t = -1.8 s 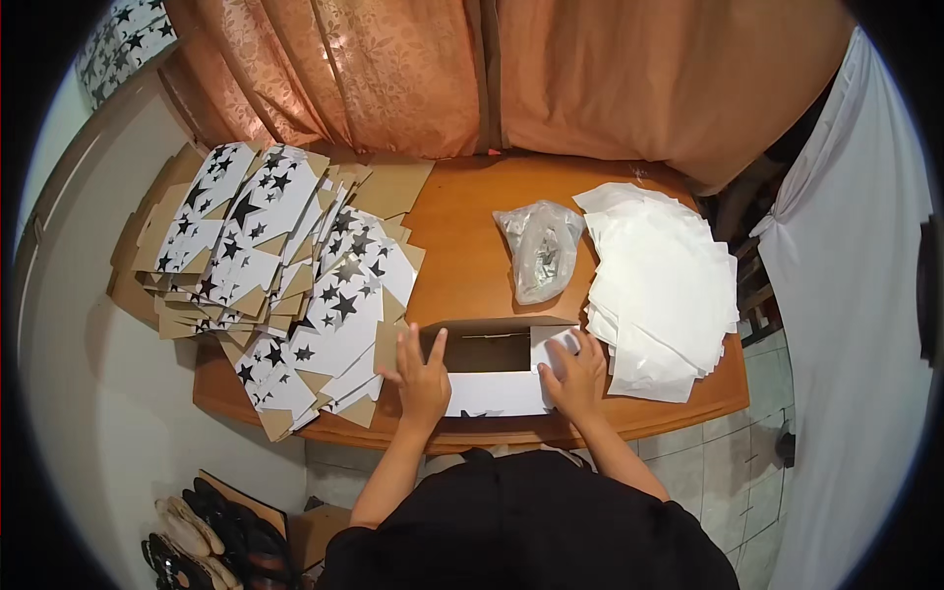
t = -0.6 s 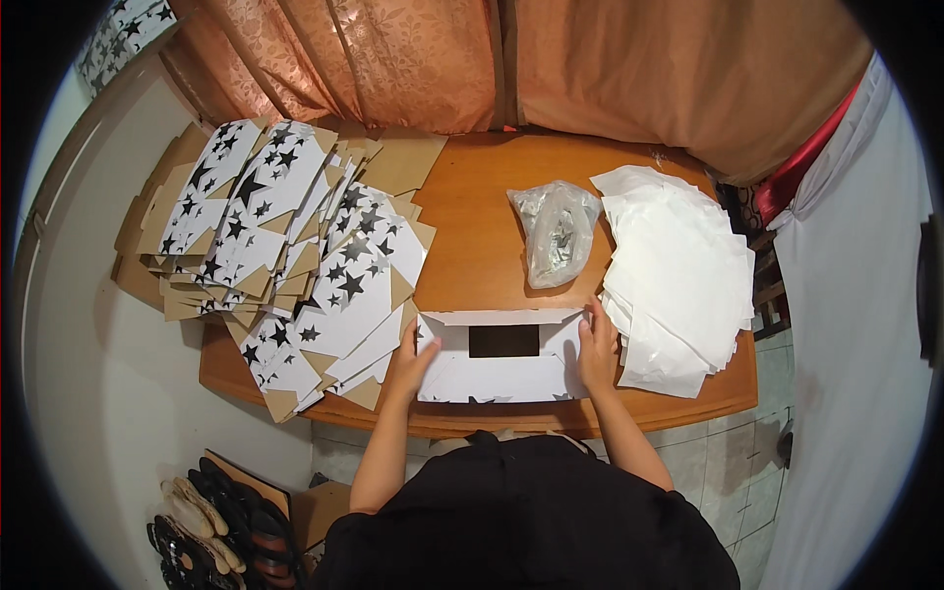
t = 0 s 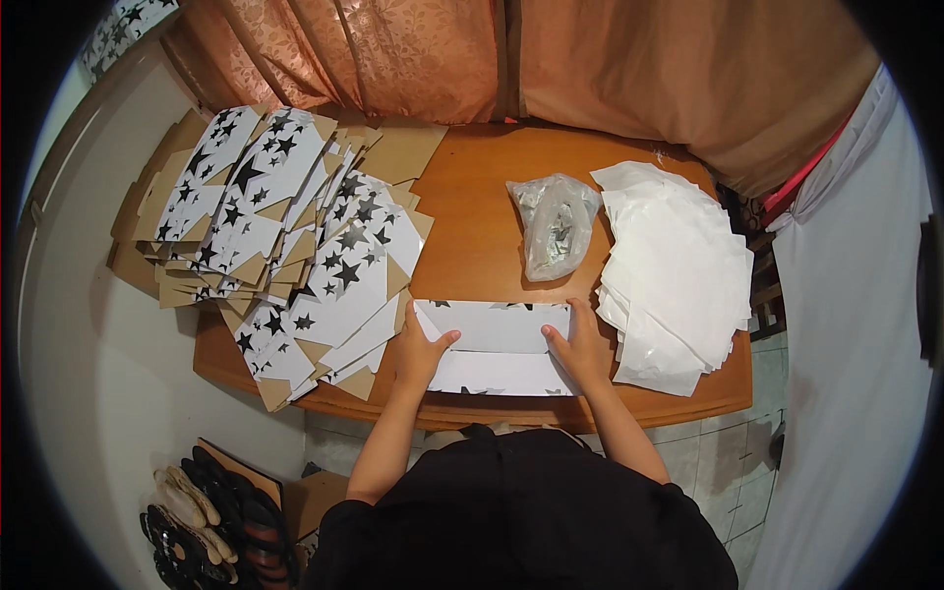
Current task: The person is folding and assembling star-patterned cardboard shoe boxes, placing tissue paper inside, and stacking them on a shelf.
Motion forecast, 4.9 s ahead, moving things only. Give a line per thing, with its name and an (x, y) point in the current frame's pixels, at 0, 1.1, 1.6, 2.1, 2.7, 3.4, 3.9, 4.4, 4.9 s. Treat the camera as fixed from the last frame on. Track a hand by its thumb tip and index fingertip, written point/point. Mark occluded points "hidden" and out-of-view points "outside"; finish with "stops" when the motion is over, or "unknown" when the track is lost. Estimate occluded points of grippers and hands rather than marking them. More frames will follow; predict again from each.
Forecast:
star-patterned shoe box: (494, 348) (466, 331) (490, 326) (482, 329) (480, 330) (485, 315) (505, 307) (505, 308) (525, 307)
left hand: (457, 335)/(408, 298) (391, 371)/(380, 344) (419, 368)/(420, 337) (521, 389)/(543, 368) (485, 384)/(474, 346) (486, 366)/(486, 336) (430, 384)/(431, 361) (433, 377)/(430, 347) (620, 343)/(619, 326)
right hand: (550, 332)/(574, 298) (560, 376)/(557, 343) (573, 358)/(583, 335) (577, 375)/(577, 353) (569, 379)/(576, 356) (570, 374)/(569, 354) (580, 371)/(582, 351) (668, 345)/(680, 326) (675, 339)/(676, 337)

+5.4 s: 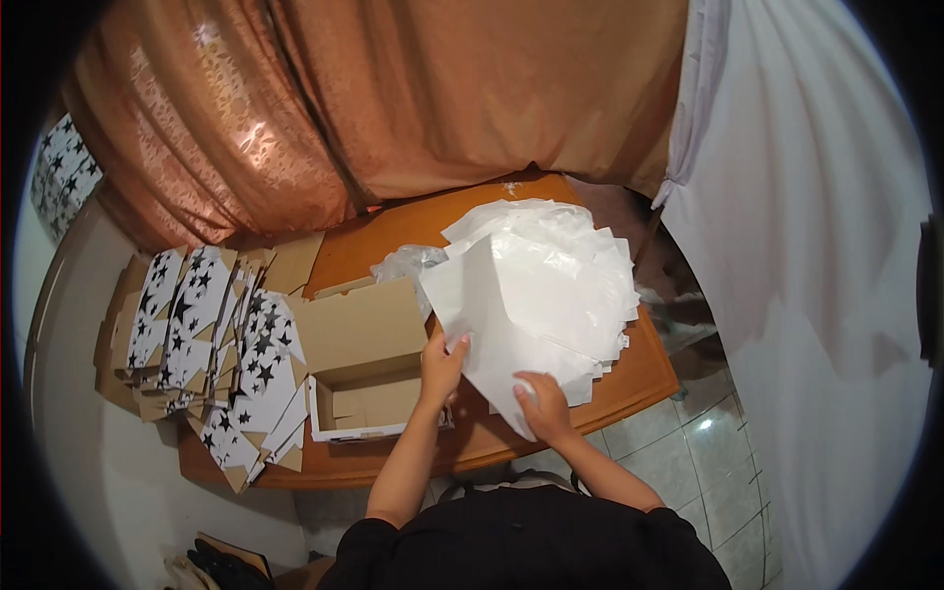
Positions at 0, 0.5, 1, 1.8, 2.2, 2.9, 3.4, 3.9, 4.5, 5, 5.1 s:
white tissue paper sheet: (484, 332) (384, 374) (375, 384) (396, 386) (408, 400) (394, 398) (378, 401) (390, 401) stops
left hand: (466, 337)/(465, 332) (330, 359)/(336, 359) (334, 362)/(330, 357) (395, 400)/(417, 394) (407, 406)/(431, 401) (391, 424)/(403, 423) (377, 437)/(380, 435) (377, 410)/(373, 406) (371, 389)/(358, 368) (384, 409)/(366, 370) (379, 402)/(364, 369)
right hand: (518, 388)/(520, 376) (437, 373)/(446, 358) (417, 380)/(428, 383) (438, 375)/(446, 374) (454, 373)/(462, 362) (467, 370)/(466, 366) (418, 353)/(430, 336) (437, 309)/(439, 302) (440, 312)/(439, 306) (418, 311)/(422, 305) (407, 324)/(410, 317)

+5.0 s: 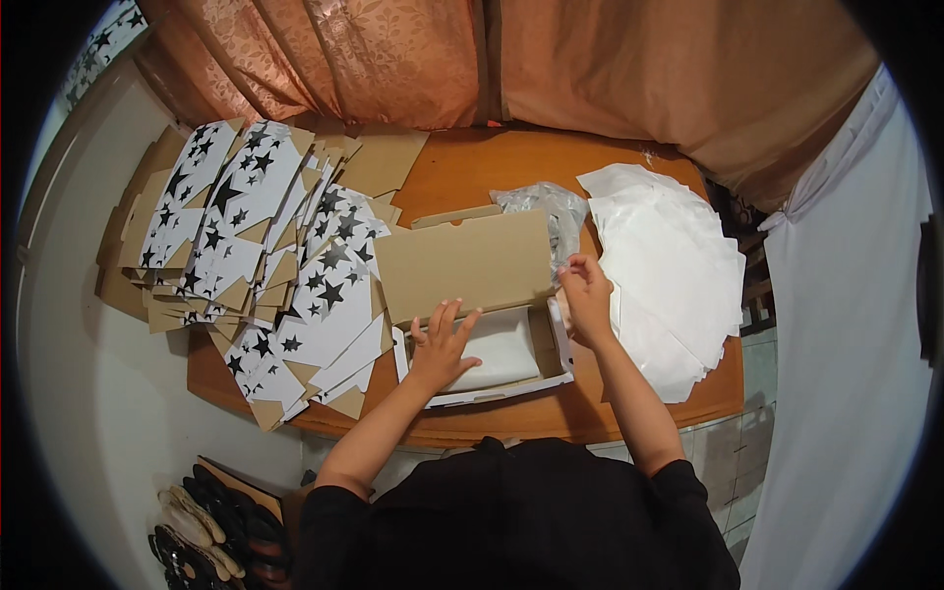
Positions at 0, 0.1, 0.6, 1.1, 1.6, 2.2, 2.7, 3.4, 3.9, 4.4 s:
star-patterned shoe box: (475, 313) (475, 313) (475, 313) (472, 321) (477, 317) (481, 351) stops
small silica gel packet: (562, 270) (550, 280) (518, 329) (485, 359) (485, 359) (485, 359) hidden hidden hidden hidden
left hand: (481, 365)/(477, 319) (475, 355)/(472, 316) (470, 378)/(473, 370) (432, 373)/(434, 358) (452, 408)/(450, 394) (460, 409)/(460, 400) (449, 395)/(434, 370) (449, 397)/(446, 375) stops
right hand: (563, 269)/(565, 262) (553, 283)/(555, 274) (522, 331)/(522, 324) (505, 321)/(508, 295) (542, 242)/(574, 224) (533, 327)/(588, 292) (522, 390)/(552, 366) (526, 392)/(551, 369) (524, 394)/(524, 385) (489, 405)/(486, 397)

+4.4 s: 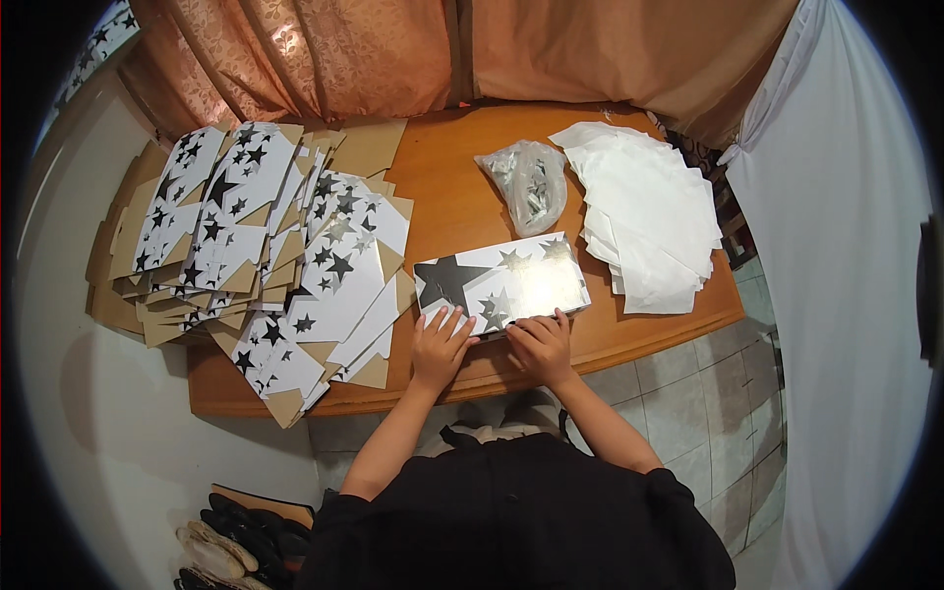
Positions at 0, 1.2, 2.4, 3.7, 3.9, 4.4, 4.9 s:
star-patterned shoe box: (501, 286) (497, 283) (502, 300) (299, 172) (217, 148) hidden hidden
left hand: (475, 340)/(472, 319) (475, 338)/(471, 318) (440, 315)/(417, 290) (262, 272)/(215, 275) (244, 260)/(162, 259) (109, 199)/(82, 155) unknown
right hand: (515, 339)/(512, 330) (517, 330)/(519, 317) (565, 360)/(593, 309) (433, 233)/(466, 174) (364, 181)/(403, 105) unknown

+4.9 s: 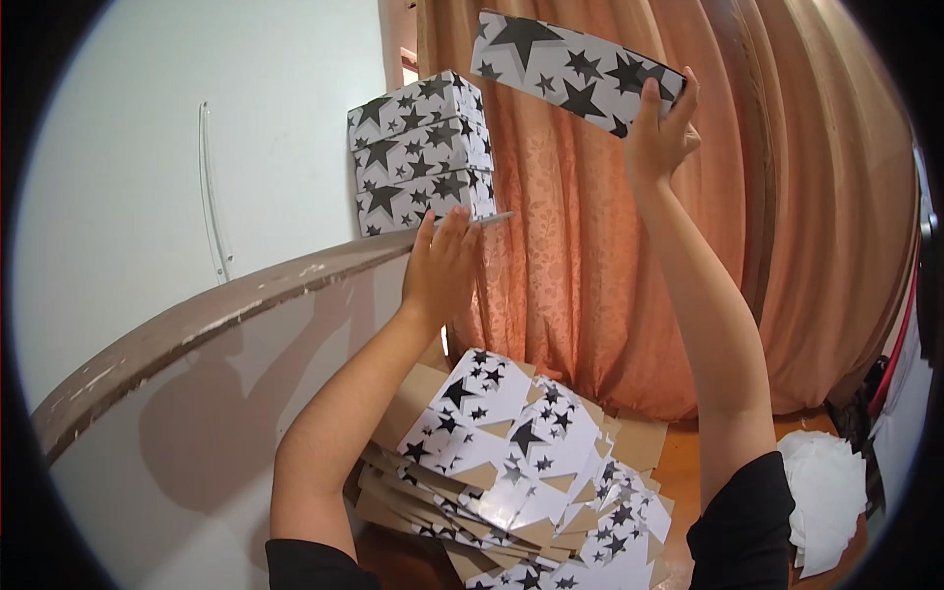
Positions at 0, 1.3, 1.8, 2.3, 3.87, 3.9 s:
star-patterned shoe box: (578, 74) (444, 51) (428, 68) (421, 67) (420, 82) (420, 82)
left hand: (459, 264)/(470, 224) (460, 285)/(456, 244) unknown
right hand: (644, 84)/(677, 72) (497, 42)/(517, 15) (453, 94)/(471, 56) (426, 83)/(431, 60) (563, 320)/(565, 278) (570, 358)/(573, 318)

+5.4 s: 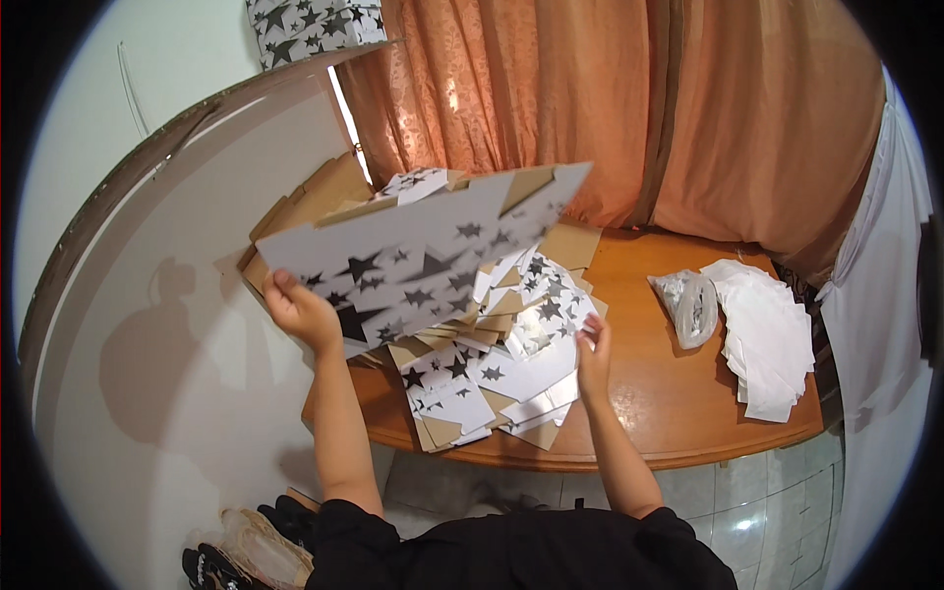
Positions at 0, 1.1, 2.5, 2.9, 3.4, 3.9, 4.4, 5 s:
star-patterned shoe box blank: (420, 258) (638, 398) (657, 389) (636, 409) (652, 403) (652, 398) stops
left hand: (277, 273)/(287, 267) (527, 415)/(540, 413) (590, 329)/(594, 337) (576, 367)/(577, 371) (560, 352)/(557, 352) (632, 381)/(624, 359) (621, 417)/(588, 342) (619, 385)/(621, 353)
right hand: (577, 333)/(590, 314) (696, 407)/(674, 397) (722, 338)/(710, 346) (693, 383)/(693, 386) (726, 378)/(717, 381) (720, 381)/(725, 357) (734, 377)/(740, 350) (716, 380)/(726, 350)

